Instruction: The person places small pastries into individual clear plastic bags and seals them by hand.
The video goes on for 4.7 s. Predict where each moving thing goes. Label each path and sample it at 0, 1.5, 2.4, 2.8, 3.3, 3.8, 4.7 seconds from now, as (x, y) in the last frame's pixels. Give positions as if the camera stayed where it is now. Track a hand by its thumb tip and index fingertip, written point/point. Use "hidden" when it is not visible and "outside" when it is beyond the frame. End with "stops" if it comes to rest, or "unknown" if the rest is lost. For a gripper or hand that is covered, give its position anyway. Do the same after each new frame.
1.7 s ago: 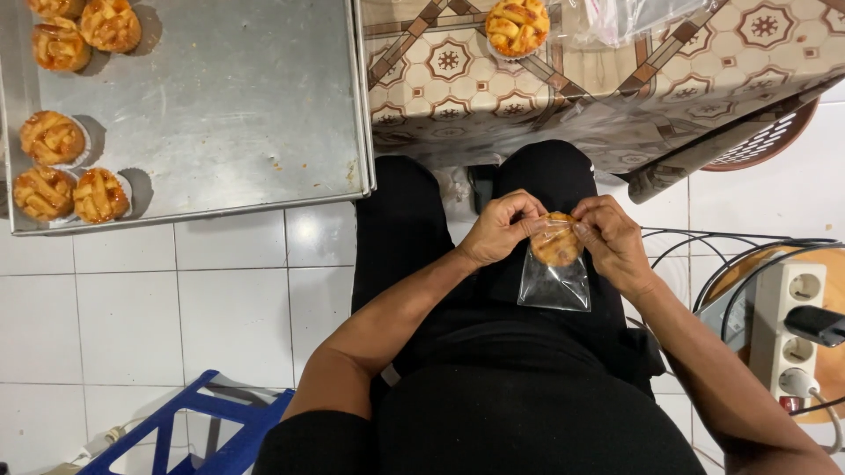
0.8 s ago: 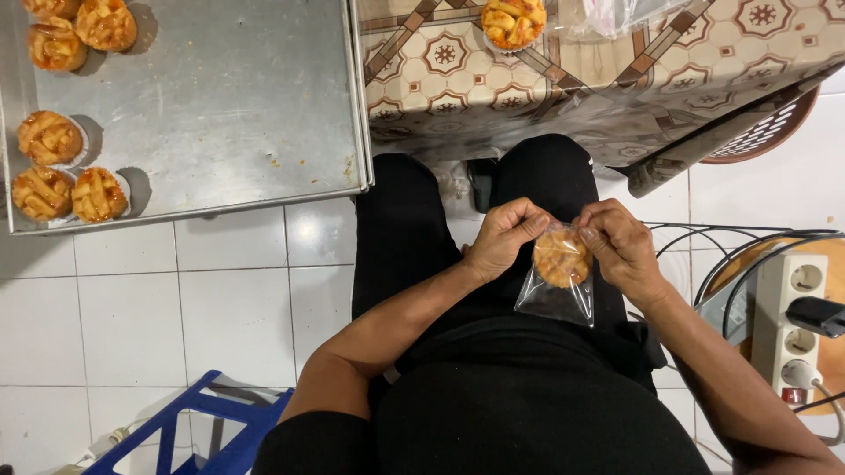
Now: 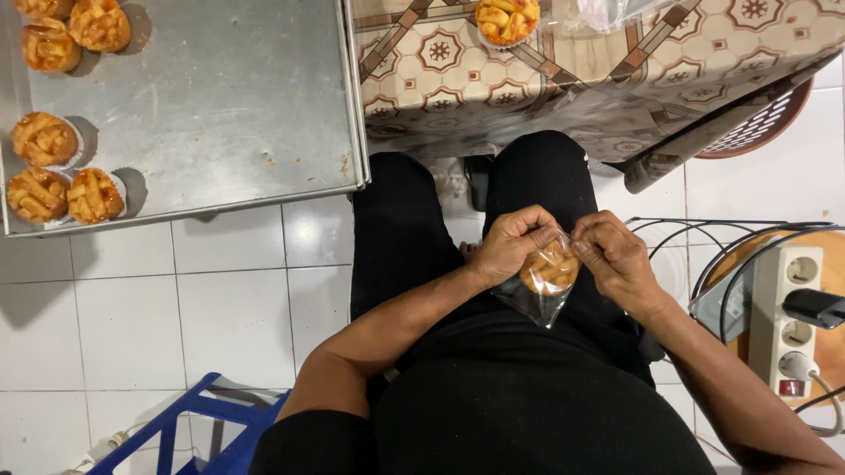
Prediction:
lattice pastry in a clear bag: (549, 268) (556, 275) (539, 278) (553, 242) (544, 223) (530, 202) outside
left hand: (558, 229)/(559, 235) (555, 233)/(557, 241) (552, 234)/(552, 249) (539, 181)/(544, 196) (533, 165)/(532, 178) (488, 157)/(488, 142) (446, 196)/(450, 192)
right hand: (574, 239)/(578, 251) (573, 236)/(576, 247) (566, 246)/(570, 257) (588, 194)/(574, 182) (559, 188)/(548, 179) (547, 170)/(543, 152) outside

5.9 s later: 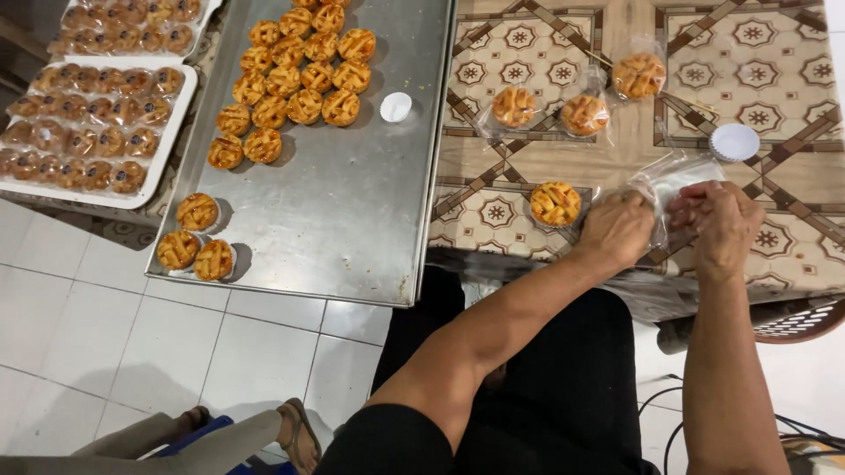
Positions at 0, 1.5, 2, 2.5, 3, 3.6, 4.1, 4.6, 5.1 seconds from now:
pack of clear plastic bags: (676, 194) (650, 208) (686, 193) (652, 189) (648, 202) (642, 201) (640, 197) (640, 195) (634, 207)
empty clear plastic bag: hidden (569, 222) (504, 289) hidden hidden hidden hidden hidden (602, 247)
left hand: (637, 227)/(639, 227) (576, 191)/(566, 198) (515, 257)/(504, 259) (627, 232)/(646, 219) (618, 259)/(621, 249) (630, 233)/(615, 222) (633, 227)/(622, 220) (630, 223)/(624, 221) (585, 251)/(576, 253)
right hand: (709, 184)/(685, 194) (658, 218)/(668, 178) (627, 215)/(669, 188) (645, 215)/(657, 204) (641, 231)/(642, 230) (661, 196)/(658, 202) (668, 190)/(664, 199) (665, 186)/(665, 188) (670, 186)/(689, 182)

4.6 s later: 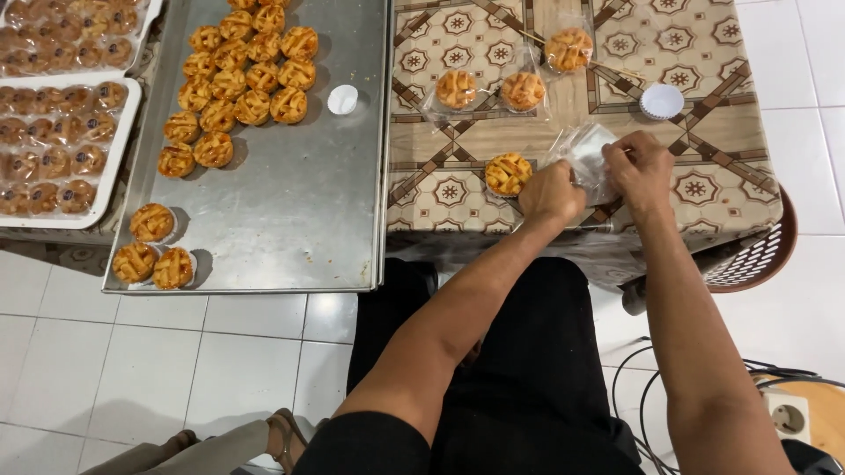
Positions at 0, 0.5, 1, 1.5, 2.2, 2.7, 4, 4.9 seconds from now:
empty clear plastic bag: hidden (553, 211) (357, 241) (35, 464) (109, 474) hidden hidden hidden
left hand: (579, 188)/(574, 187) (538, 217)/(530, 220) (360, 250)/(341, 252) outside outside (502, 247)/(514, 236) (593, 186)/(577, 179) (575, 191)/(570, 175)
right hand: (606, 148)/(607, 151) (612, 149)/(629, 144) (615, 145)/(634, 136) (628, 147)/(644, 140) (626, 153)/(640, 150) (617, 151)/(634, 142) stops

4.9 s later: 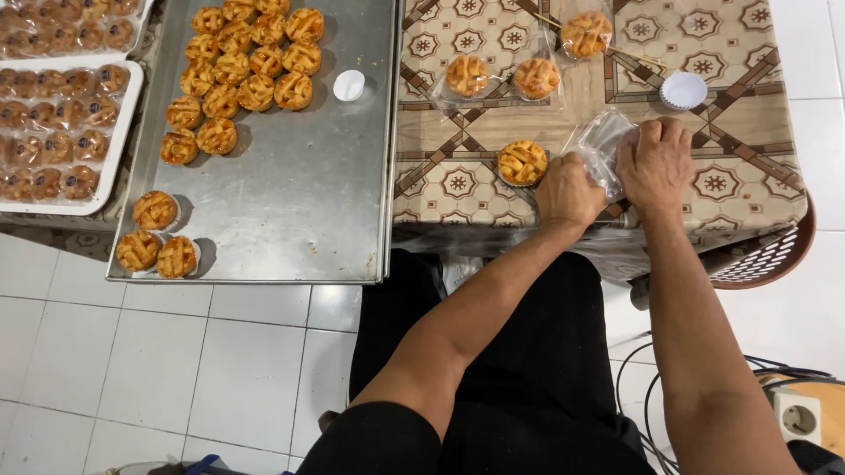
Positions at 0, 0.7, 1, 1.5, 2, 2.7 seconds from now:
left hand: (586, 184)/(581, 167) (588, 178)/(570, 168) (588, 185)/(577, 175) (585, 190)/(586, 195) (589, 180)/(592, 184) (533, 218)/(532, 223)

